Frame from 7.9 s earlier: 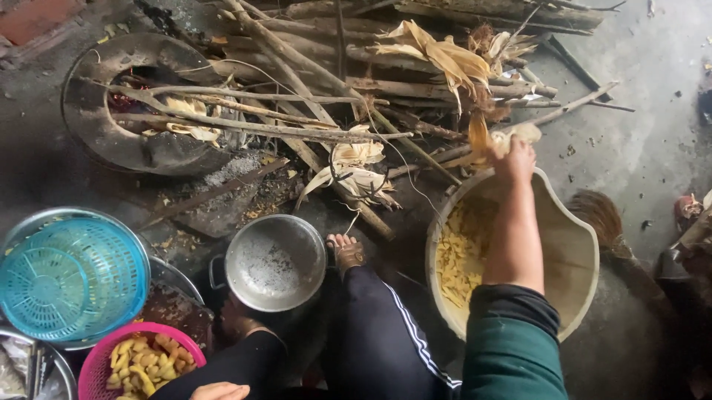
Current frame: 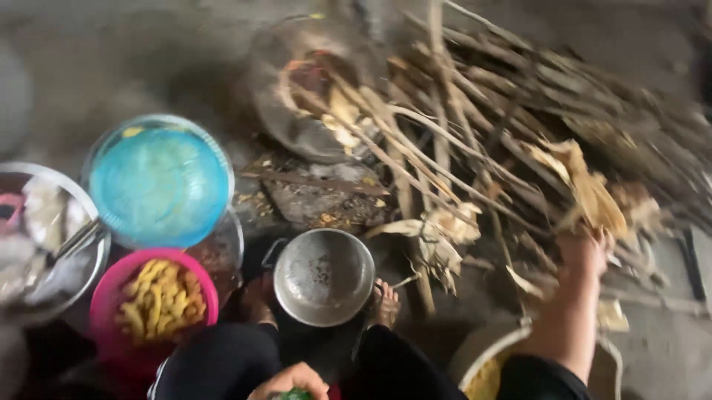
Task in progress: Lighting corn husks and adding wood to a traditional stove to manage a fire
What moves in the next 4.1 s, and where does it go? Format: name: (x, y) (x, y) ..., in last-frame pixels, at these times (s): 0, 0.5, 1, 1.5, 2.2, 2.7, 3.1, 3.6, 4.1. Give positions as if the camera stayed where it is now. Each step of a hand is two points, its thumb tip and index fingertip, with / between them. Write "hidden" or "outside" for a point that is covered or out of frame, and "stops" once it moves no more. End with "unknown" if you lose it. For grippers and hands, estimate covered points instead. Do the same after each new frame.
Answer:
large bundle of dried corn husks: (584, 189) (577, 189) (576, 213) (391, 235) (326, 148) (325, 147) (334, 146) (340, 155) (351, 147)
green lighter: (294, 394) (292, 395) outside (288, 214) (276, 155) (298, 152) (311, 177) (322, 190) (334, 205)
left hand: outside outside/(327, 389) outside (323, 221)/(334, 199) (313, 176)/(319, 170) (320, 178)/(324, 175) (326, 212)/(338, 194) (343, 186)/(339, 148) (357, 197)/(369, 202)
right hand: (563, 235)/(579, 219) (636, 218)/(647, 203) (688, 249)/(698, 238) (556, 299)/(532, 261) (365, 195)/(386, 177) (332, 177)/(334, 140) (348, 173)/(357, 136) (378, 162)/(371, 140) (391, 142)/(380, 135)

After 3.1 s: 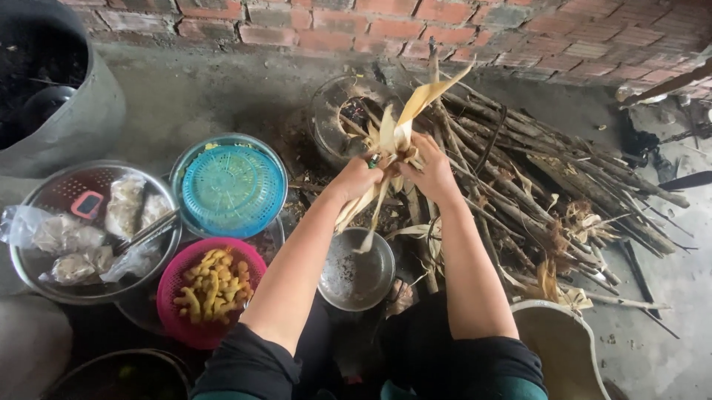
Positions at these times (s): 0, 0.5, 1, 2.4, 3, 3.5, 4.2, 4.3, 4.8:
large bundle of dried corn husks: (389, 142) (393, 147) (405, 138) (356, 111) (359, 113) (319, 118) (329, 118) (309, 111) (345, 114)
green lighter: (373, 162) (383, 168) (394, 174) (343, 140) (352, 141) (322, 141) (356, 167) (353, 169) (453, 142)
left hand: (384, 183)/(386, 177) (400, 162)/(394, 142) (416, 160)/(412, 178) (367, 152)/(356, 130) (384, 140)/(368, 131) (353, 129)/(339, 130) (363, 114)/(343, 119) (339, 113)/(321, 116) (369, 151)/(352, 134)
right hand: (397, 160)/(405, 136) (415, 155)/(412, 140) (428, 138)/(422, 133) (387, 153)/(398, 127) (390, 162)/(391, 141) (389, 160)/(394, 146) (358, 168)/(364, 162) (368, 181)/(368, 174) (433, 158)/(437, 146)

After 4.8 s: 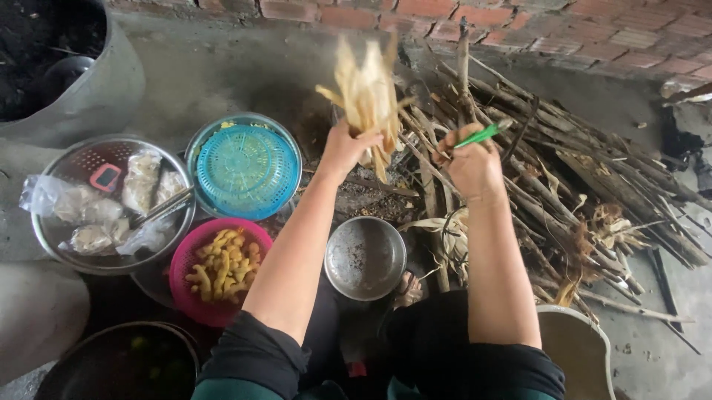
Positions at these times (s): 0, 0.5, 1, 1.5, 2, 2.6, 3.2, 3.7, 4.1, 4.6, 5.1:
large bundle of dried corn husks: (366, 100) (404, 119) (421, 117) (414, 113) (385, 109) (381, 111) (389, 101) (384, 116) (381, 121) stops
green lighter: (481, 136) (427, 144) (454, 140) (451, 138) (454, 132) (429, 152) (426, 147) (415, 144) (410, 144) stops
left hand: (389, 141)/(372, 121) (393, 150)/(388, 129) (405, 163)/(380, 123) (398, 164)/(395, 142) (378, 149)/(366, 130) (371, 147)/(359, 125) (365, 130)/(361, 111) (359, 143)/(358, 124) (357, 151)/(359, 129) stops
right hand: (457, 152)/(463, 139) (401, 152)/(415, 143) (420, 128)/(438, 142) (415, 127)/(435, 139) (471, 119)/(449, 129) (436, 133)/(434, 128) (429, 126)/(430, 131) (421, 123)/(422, 127) (417, 126)/(419, 130) stops

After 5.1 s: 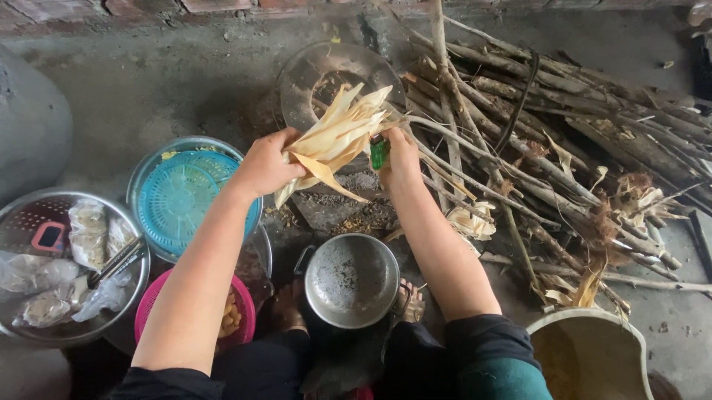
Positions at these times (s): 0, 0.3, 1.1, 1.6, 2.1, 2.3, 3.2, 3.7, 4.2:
large bundle of dried corn husks: (336, 132) (337, 134) (336, 136) (336, 137) (334, 135) (331, 133) (341, 142) (340, 144) (320, 129)
green lighter: (377, 151) (379, 151) (379, 153) (379, 155) (381, 158) (383, 160) (382, 160) (383, 161) (413, 160)
left hand: (310, 173)/(307, 143) (306, 172)/(306, 142) (303, 168)/(302, 139) (300, 167)/(303, 140) (300, 164)/(299, 138) (298, 163)/(296, 137) (308, 173)/(307, 145) (308, 174)/(307, 147) (288, 159)/(284, 135)
right hand: (384, 133)/(383, 134) (384, 132)/(383, 132) (382, 137)/(386, 140) (384, 136)/(386, 138) (384, 136)/(385, 137) (389, 139)/(388, 137) (383, 143)/(386, 141) (388, 144)/(391, 143) (389, 168)/(411, 152)

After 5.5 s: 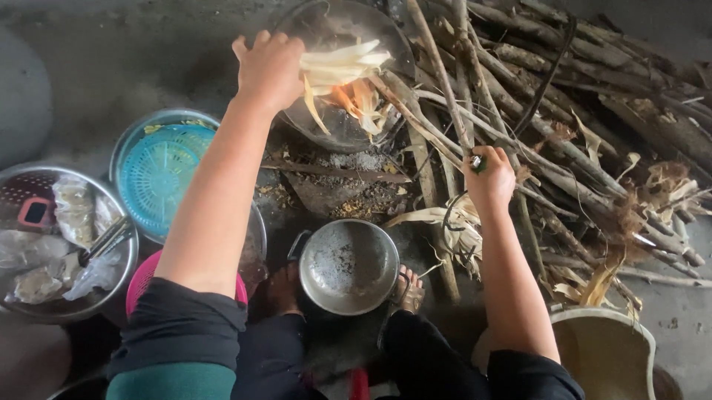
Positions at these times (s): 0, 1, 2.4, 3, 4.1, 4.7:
large bundle of dried corn husks: (336, 69) (343, 68) (342, 68) (327, 70) (344, 76) (349, 77)
green lighter: (477, 163) (436, 170) (431, 170) (420, 171) (414, 164) (408, 162)
long thin wooden stick: (441, 76) (386, 96) (388, 94) (378, 95) (373, 90) (370, 93)
left hand: (298, 74)/(296, 63) (311, 73)/(311, 50) (317, 71)/(319, 39) (327, 94)/(279, 32) (339, 95)/(322, 46) (331, 85)/(331, 62)
right hand: (468, 158)/(473, 153) (427, 176)/(439, 152) (425, 175)/(435, 153) (413, 178)/(425, 156) (409, 170)/(419, 145) (402, 169)/(415, 146)

